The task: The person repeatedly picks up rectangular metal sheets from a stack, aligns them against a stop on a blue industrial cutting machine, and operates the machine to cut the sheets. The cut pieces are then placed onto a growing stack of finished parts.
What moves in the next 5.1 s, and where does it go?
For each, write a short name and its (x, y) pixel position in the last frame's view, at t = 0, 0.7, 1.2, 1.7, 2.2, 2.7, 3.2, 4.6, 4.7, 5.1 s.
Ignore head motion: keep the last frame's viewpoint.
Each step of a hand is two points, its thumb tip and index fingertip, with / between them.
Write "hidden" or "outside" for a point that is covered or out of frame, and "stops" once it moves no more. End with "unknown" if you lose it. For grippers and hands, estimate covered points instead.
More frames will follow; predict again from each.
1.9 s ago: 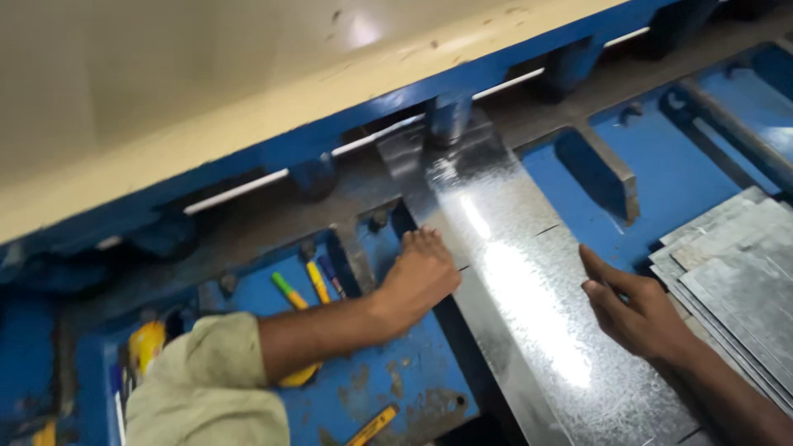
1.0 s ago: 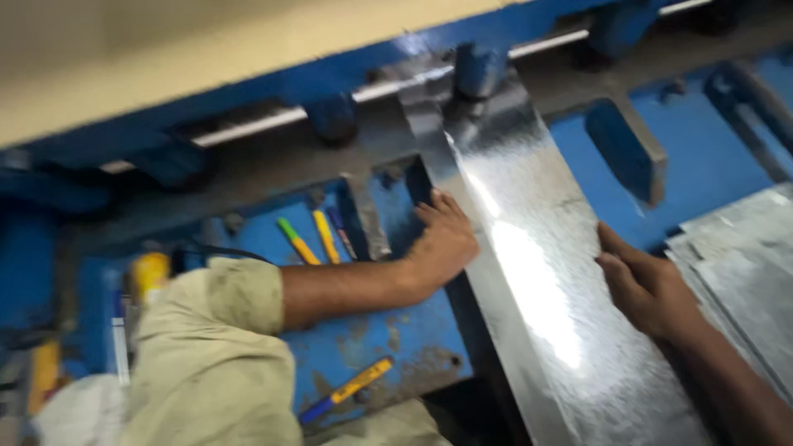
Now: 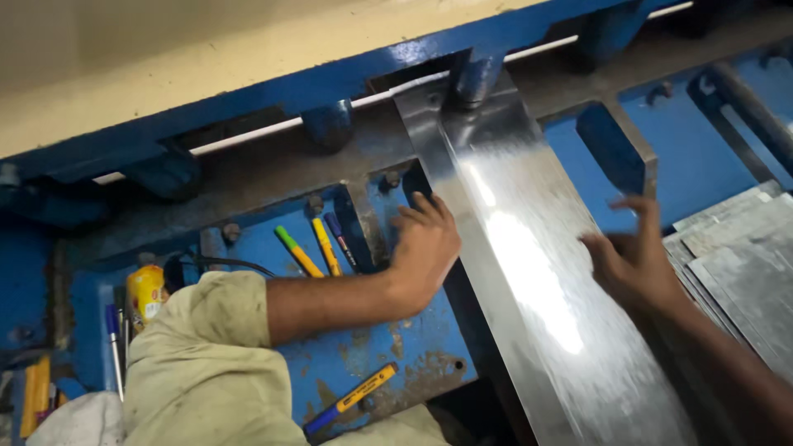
long galvanized metal sheet strip: (530, 258) (544, 260) (529, 260) (519, 249) (520, 251) (517, 249) (520, 256) (515, 227) (512, 231) (518, 234)
left hand: (429, 232)/(436, 198) (463, 257)/(479, 228) (450, 235)/(466, 212) (443, 231)/(459, 206) (425, 196)/(436, 160) (421, 192)/(430, 158) (417, 192)/(430, 159) (423, 200)/(428, 165) (422, 201)/(427, 166) (416, 197)/(425, 164)
right hand: (586, 238)/(611, 208) (607, 280)/(629, 230) (592, 285)/(597, 237) (587, 278)/(584, 235) (584, 267)/(585, 235) (581, 262)/(585, 230) (577, 258)/(575, 229) (585, 258)/(590, 236) (583, 258)/(588, 234) (583, 260)/(582, 235)

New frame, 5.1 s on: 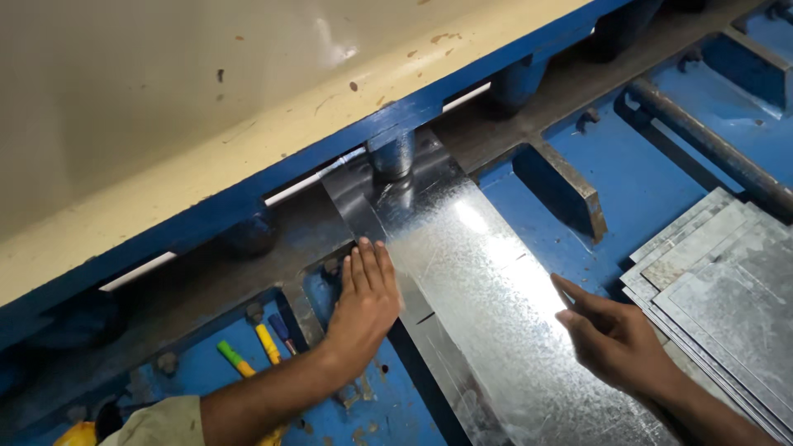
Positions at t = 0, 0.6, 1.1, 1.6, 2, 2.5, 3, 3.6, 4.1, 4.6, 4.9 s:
long galvanized metal sheet strip: (488, 300) (490, 297) (491, 297) (491, 298) (492, 288) (492, 292) (493, 287) (494, 284) (492, 312) (482, 302) (489, 299)
left hand: (374, 279)/(376, 243) (373, 277)/(376, 243) (374, 277)/(378, 244) (377, 277)/(381, 238) (386, 277)/(386, 236) (387, 276)/(396, 237) (386, 279)/(392, 240) (386, 279)/(391, 239) (381, 292)/(390, 253) (370, 290)/(390, 246) (384, 289)/(401, 246)
right hand: (562, 317)/(555, 284) (564, 316)/(556, 283) (571, 318)/(559, 285) (568, 313)/(561, 282) (571, 305)/(569, 280) (571, 301)/(565, 277) (572, 300)/(565, 274) (577, 301)/(570, 274) (568, 314)/(567, 261) (495, 186)/(512, 133) (559, 290)/(554, 239)

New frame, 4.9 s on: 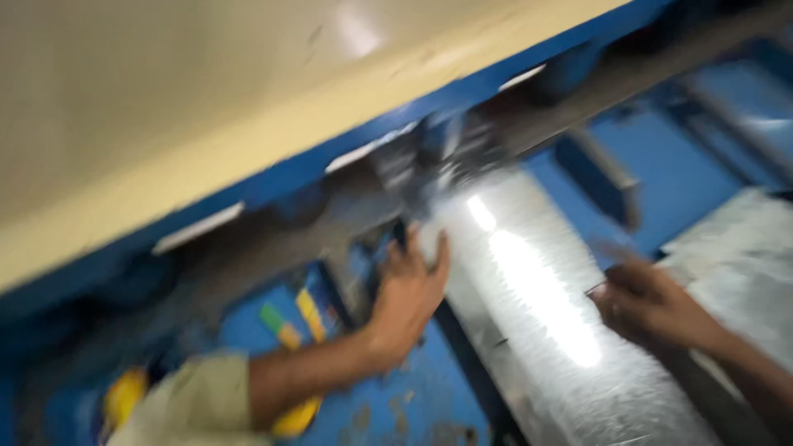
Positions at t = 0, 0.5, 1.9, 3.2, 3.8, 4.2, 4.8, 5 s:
long galvanized metal sheet strip: (527, 285) (535, 270) (528, 280) (519, 275) stops
left hand: (421, 268)/(443, 227) (418, 244)/(436, 201) (406, 245)/(410, 209) (397, 247)/(406, 210) (398, 248)/(406, 211) (402, 244)/(406, 209) (407, 247)/(408, 212) (401, 248)/(403, 215)
right hand: (595, 283)/(593, 233) (579, 237)/(581, 205) (604, 305)/(599, 274) (601, 305)/(596, 278) (603, 307)/(594, 278) (599, 306)/(593, 275) (605, 301)/(596, 267) (600, 300)/(590, 268)

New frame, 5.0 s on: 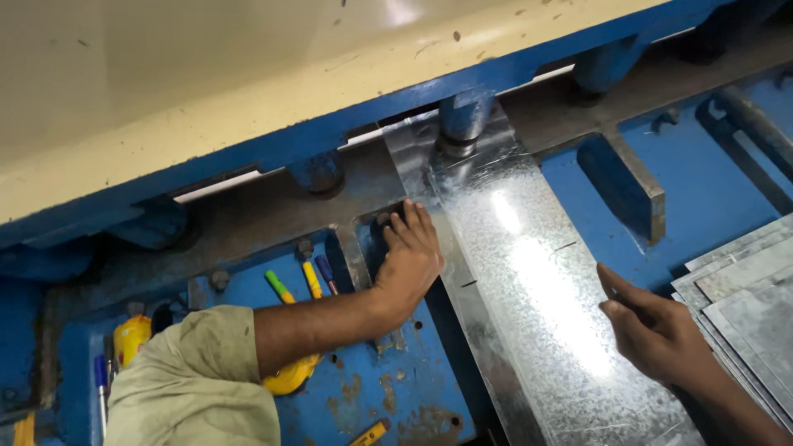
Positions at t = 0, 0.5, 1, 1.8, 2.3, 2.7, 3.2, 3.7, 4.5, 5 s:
long galvanized metal sheet strip: (530, 278) (531, 287) (531, 288) (540, 294) (540, 304) (539, 303) (533, 303) (532, 301) stops
left hand: (412, 236)/(417, 204) (418, 245)/(414, 212) (414, 247)/(426, 213) (424, 237)/(431, 197) (422, 237)/(434, 196) (421, 236)/(431, 198) (417, 232)/(425, 198) stops
right hand: (609, 310)/(603, 276) (609, 314)/(597, 277) (598, 284)/(614, 236) (616, 306)/(618, 268) (604, 296)/(603, 260) (602, 318)/(603, 272) (596, 319)/(596, 271) stops

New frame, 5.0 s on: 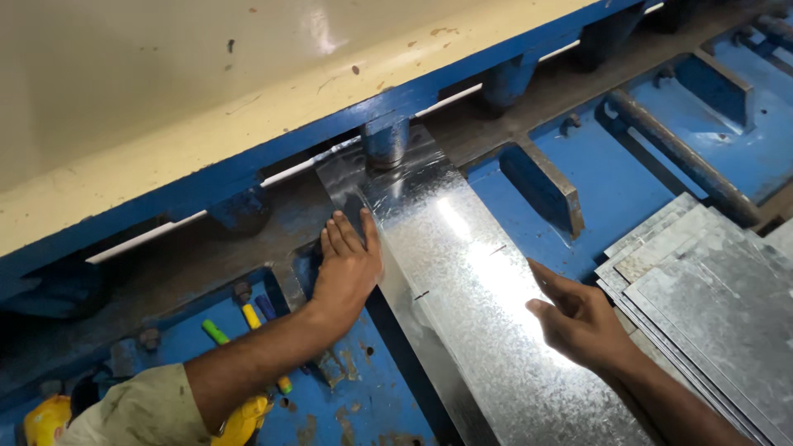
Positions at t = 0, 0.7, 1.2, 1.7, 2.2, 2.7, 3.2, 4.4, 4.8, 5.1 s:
long galvanized metal sheet strip: (475, 292) (471, 290) (473, 283) (474, 288) (477, 286) (479, 279) (478, 299) (485, 287) (468, 275) (492, 308)
left hand: (354, 242)/(360, 209) (356, 243)/(360, 206) (354, 242)/(362, 206) (357, 242)/(362, 206) (354, 248)/(360, 211) (358, 259)/(362, 225) (360, 254)/(362, 222) (376, 265)/(395, 226) (378, 277)/(389, 235) (383, 269)/(394, 225)
right hand: (530, 305)/(531, 256) (533, 301)/(539, 258) (535, 301)/(539, 264) (533, 303)/(538, 264) (534, 301)/(533, 259) (536, 294)/(537, 257) (536, 304)/(533, 264) (484, 182)/(504, 141) (549, 265)/(551, 221) (548, 280)/(554, 231)

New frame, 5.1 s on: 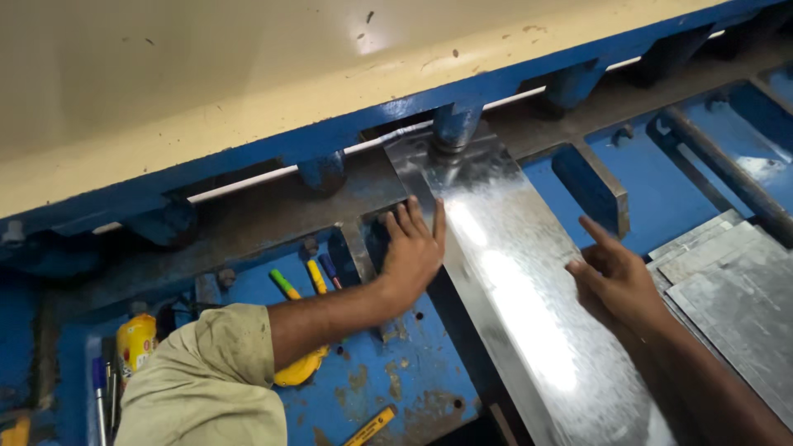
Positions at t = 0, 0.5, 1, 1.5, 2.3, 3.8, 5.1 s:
long galvanized metal sheet strip: (523, 285) (517, 272) (518, 262) (519, 265) (518, 262) (520, 270) (527, 292)
left hand: (422, 240)/(438, 199) (417, 230)/(433, 191) (415, 224)/(430, 186) (409, 223)/(431, 186) (412, 216)/(426, 184) (407, 215)/(415, 186) (405, 226)/(421, 188)
right hand: (578, 267)/(588, 223) (576, 282)/(578, 248) (579, 284)/(584, 256) (579, 289)/(583, 260) (575, 287)/(576, 252) (576, 282)/(575, 251) (562, 254)/(582, 201)

